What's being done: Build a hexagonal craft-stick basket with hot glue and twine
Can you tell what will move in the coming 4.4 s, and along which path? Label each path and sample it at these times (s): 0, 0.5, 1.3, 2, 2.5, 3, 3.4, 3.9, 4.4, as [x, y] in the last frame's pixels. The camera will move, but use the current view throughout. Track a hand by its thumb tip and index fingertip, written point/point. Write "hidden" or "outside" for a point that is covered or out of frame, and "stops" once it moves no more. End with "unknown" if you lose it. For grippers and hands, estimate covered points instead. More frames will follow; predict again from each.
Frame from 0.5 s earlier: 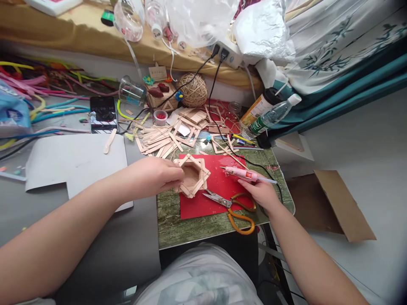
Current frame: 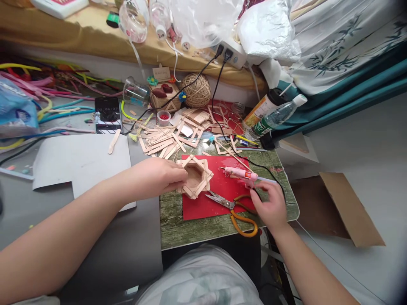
orange-handled scissors: [234, 208] [237, 211] [223, 202] [223, 197] stops
piece of twine: hidden [182, 189] [175, 191] stops
right hand: [250, 193]/[251, 187] [253, 226]/[245, 210] [230, 215]/[228, 199] [230, 207]/[230, 198] [231, 204]/[233, 201] [234, 201]/[236, 202] [233, 202]/[232, 198] [227, 204]/[229, 196] [222, 203]/[233, 196]

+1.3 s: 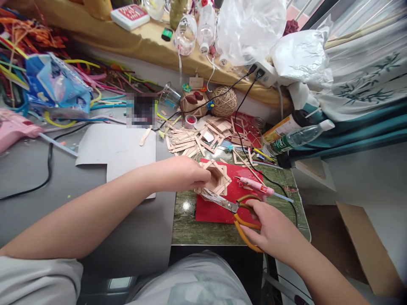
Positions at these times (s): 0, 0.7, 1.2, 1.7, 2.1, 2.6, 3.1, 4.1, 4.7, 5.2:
orange-handled scissors: [237, 209] [236, 205] [236, 204] [237, 203] [237, 204] [236, 204] [237, 203] [240, 205] [252, 220] [242, 212]
piece of twine: [198, 189] [199, 189] [198, 189] [198, 189] [198, 189] [198, 190] [197, 190] [197, 190] [196, 159] [185, 159]
left hand: [201, 184]/[203, 186] [203, 184]/[203, 186] [202, 184]/[202, 186] [201, 184]/[200, 186] [201, 183]/[200, 186] [200, 184]/[199, 185] [200, 184]/[197, 185] [201, 182]/[200, 184] [195, 153]/[192, 156] [197, 200]/[213, 157]
right hand: [243, 224]/[243, 207] [243, 216]/[243, 207] [245, 213]/[247, 210] [249, 211]/[250, 212] [248, 211]/[247, 207] [240, 212]/[243, 205] [236, 211]/[247, 206] [243, 208]/[249, 208] [249, 226]/[256, 230] [241, 219]/[238, 218]

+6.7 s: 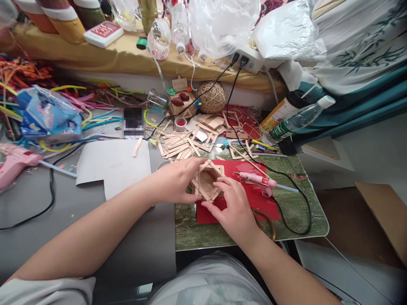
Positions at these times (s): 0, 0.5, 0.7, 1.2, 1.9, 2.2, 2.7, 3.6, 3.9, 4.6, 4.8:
left hand: [199, 196]/[208, 164] [197, 195]/[207, 164] [195, 195]/[206, 166] [195, 195]/[204, 170] [193, 195]/[203, 171] [194, 195]/[203, 172] [195, 196]/[202, 173] [195, 196]/[203, 171] [197, 197]/[208, 161] [201, 195]/[206, 165] [201, 193]/[205, 165]
right hand: [207, 201]/[214, 185] [210, 198]/[206, 194] [205, 199]/[201, 201] [204, 198]/[200, 200] [202, 197]/[199, 202] [202, 194]/[205, 196] [199, 196]/[201, 193] [203, 185]/[201, 185] [229, 189]/[221, 194] [224, 213]/[225, 226] [221, 215]/[223, 231]

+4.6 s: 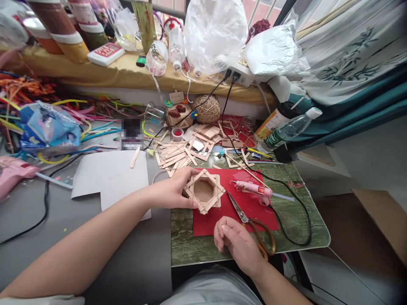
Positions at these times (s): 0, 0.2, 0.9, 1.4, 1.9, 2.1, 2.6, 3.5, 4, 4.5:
left hand: [197, 206]/[202, 175] [197, 204]/[201, 174] [189, 175]/[199, 174] [189, 178]/[199, 176] [197, 182]/[201, 182] [200, 198]/[205, 197] [198, 197]/[201, 194] [187, 185]/[191, 183] [201, 163]/[202, 158] [285, 283]/[270, 248]
right hand: [220, 225]/[221, 239] [218, 227]/[221, 244] [206, 244]/[207, 248] [210, 227]/[209, 231] [210, 230]/[207, 229] [231, 207]/[223, 203] [214, 177]/[214, 181] [228, 228]/[226, 231] [319, 269]/[319, 273] [281, 289]/[281, 293]

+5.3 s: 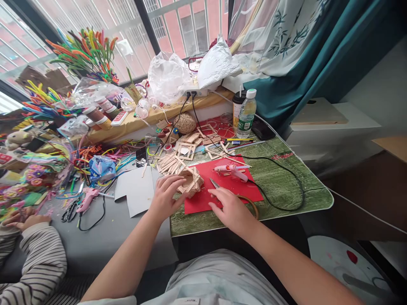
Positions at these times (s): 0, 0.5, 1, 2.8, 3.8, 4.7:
left hand: [187, 193]/[187, 181] [187, 194]/[183, 188] [179, 195]/[178, 195] [208, 227]/[212, 237] [196, 214]/[200, 219] [167, 173]/[170, 167]
right hand: [212, 202]/[207, 193] [201, 186]/[203, 195] unknown

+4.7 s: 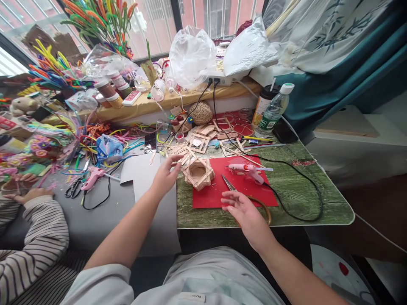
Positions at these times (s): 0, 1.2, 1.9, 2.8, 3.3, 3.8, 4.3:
craft-stick basket: [198, 172] [204, 184] [202, 182] stops
left hand: [181, 163]/[183, 157] [194, 200]/[190, 199] [195, 197]/[195, 169] [198, 200]/[195, 168] [197, 200]/[194, 168] [196, 197]/[194, 169] [158, 163]/[161, 164]
right hand: [227, 204]/[226, 195] [211, 172]/[209, 165] [209, 183]/[205, 167] [210, 184]/[205, 168] [212, 182]/[207, 169] [213, 183]/[207, 170] [220, 183]/[213, 178]

